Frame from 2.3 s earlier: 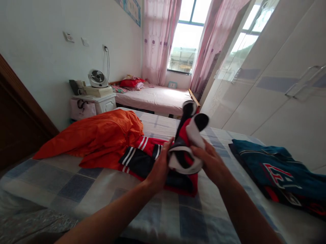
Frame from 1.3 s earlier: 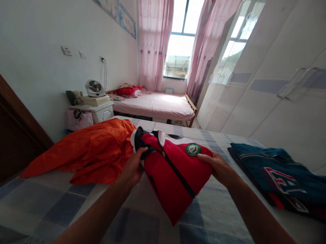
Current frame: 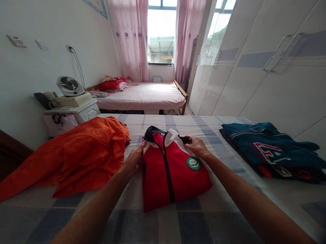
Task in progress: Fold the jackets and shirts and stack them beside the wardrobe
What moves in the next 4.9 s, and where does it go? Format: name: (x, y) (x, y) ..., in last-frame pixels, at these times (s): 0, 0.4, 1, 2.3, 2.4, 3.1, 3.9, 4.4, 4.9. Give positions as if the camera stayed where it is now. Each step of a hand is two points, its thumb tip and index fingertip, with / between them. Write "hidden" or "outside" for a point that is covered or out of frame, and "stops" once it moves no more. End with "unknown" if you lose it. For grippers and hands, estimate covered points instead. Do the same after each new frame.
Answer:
left hand: (150, 144)/(150, 149) (148, 140)/(148, 136) (148, 143)/(146, 141) (141, 130)/(140, 130) (141, 131)/(140, 132) (162, 151)/(157, 139) (147, 152)/(148, 142) (158, 161)/(165, 145) (157, 161)/(169, 155)

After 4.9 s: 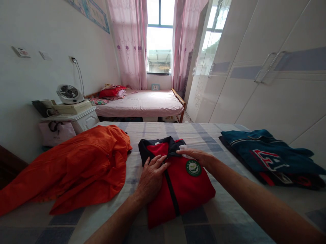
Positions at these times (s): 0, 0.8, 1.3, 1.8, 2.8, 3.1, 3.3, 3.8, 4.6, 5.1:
red zip jacket with green badge: (176, 180) (251, 126) (270, 143) (270, 147) stops
orange hooded jacket: (79, 168) (79, 168) (79, 168) (79, 168) (87, 169) (154, 186) (163, 181) (155, 185) (172, 201) (166, 195)
left hand: (161, 170)/(172, 164) (148, 163)/(151, 156) (150, 163)/(152, 160) (151, 163)/(155, 160) (78, 126)/(88, 128) (183, 185)/(185, 177) (138, 186)/(137, 169) (117, 176)/(119, 170) (105, 190)/(109, 183) (113, 187)/(117, 187)
right hand: (177, 153)/(176, 155) (272, 122)/(271, 118) (288, 149)/(287, 148) (238, 164)/(233, 161) (203, 171)/(200, 169) (203, 171)/(197, 166) (203, 172)/(198, 161) (191, 159)/(192, 156) (263, 182)/(253, 166) (194, 158)/(196, 159)

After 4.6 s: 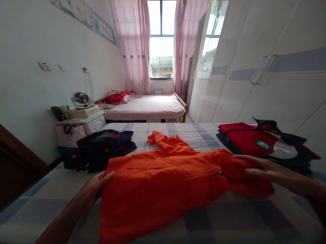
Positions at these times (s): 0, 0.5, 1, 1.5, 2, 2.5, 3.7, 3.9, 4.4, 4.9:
orange hooded jacket: (171, 182) (167, 180) (160, 132) (169, 148) (169, 156) (167, 161) (172, 158) (172, 156) (175, 152) (170, 154)
left hand: (117, 172)/(119, 169) (123, 169)/(126, 173) unknown
right hand: (247, 166)/(240, 154) (191, 151)/(193, 152) (208, 76)/(206, 80) (206, 146)/(206, 150) (204, 152)/(207, 158) (205, 141)/(203, 142) (199, 158)/(195, 159) (200, 158)/(196, 158) (201, 158)/(196, 158) (201, 157)/(199, 151)

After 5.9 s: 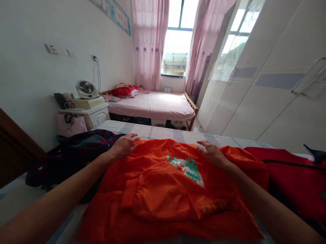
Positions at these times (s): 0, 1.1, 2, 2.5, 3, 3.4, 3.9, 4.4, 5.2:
orange hooded jacket: (171, 190) (172, 199) (169, 197) (174, 192) (175, 195) (179, 195) (172, 198) (174, 196) (171, 199)
left hand: (137, 146)/(141, 140) (121, 169)/(129, 166) (141, 181)/(137, 165) (146, 161)/(157, 148) (156, 148)/(157, 150) (156, 150)/(156, 147) (138, 172)/(138, 164) (158, 187)/(161, 172) (167, 194)/(168, 177)
right hand: (198, 146)/(196, 144) (198, 158)/(194, 156) (184, 150)/(176, 146) (216, 167)/(203, 152) (215, 165)/(210, 166) (215, 165)/(212, 169) (209, 162)/(209, 168) (239, 156)/(243, 153) (226, 202)/(215, 194)

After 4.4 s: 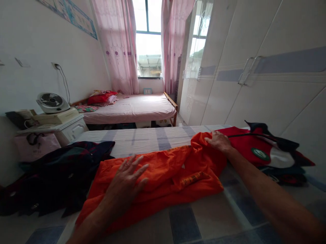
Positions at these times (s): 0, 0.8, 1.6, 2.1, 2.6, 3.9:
orange hooded jacket: (160, 182) (157, 182) (157, 177) (161, 180) (132, 181) (153, 188)
left hand: (144, 177)/(146, 164) (153, 180)/(153, 167) (163, 186)/(161, 169) (168, 190)/(161, 172) (173, 202)/(174, 183) (128, 176)/(128, 169)
right hand: (206, 138)/(209, 135) (194, 171)/(188, 169) (206, 150)/(207, 146) (201, 162)/(199, 157) (139, 163)/(133, 157) (165, 154)/(164, 151)

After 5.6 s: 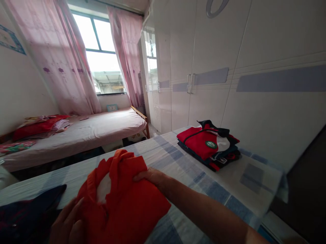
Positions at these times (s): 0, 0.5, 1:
orange hooded jacket: (120, 197) (200, 118) (205, 130)
right hand: (134, 178)/(130, 173) (212, 122)/(210, 118) (221, 133)/(232, 126)

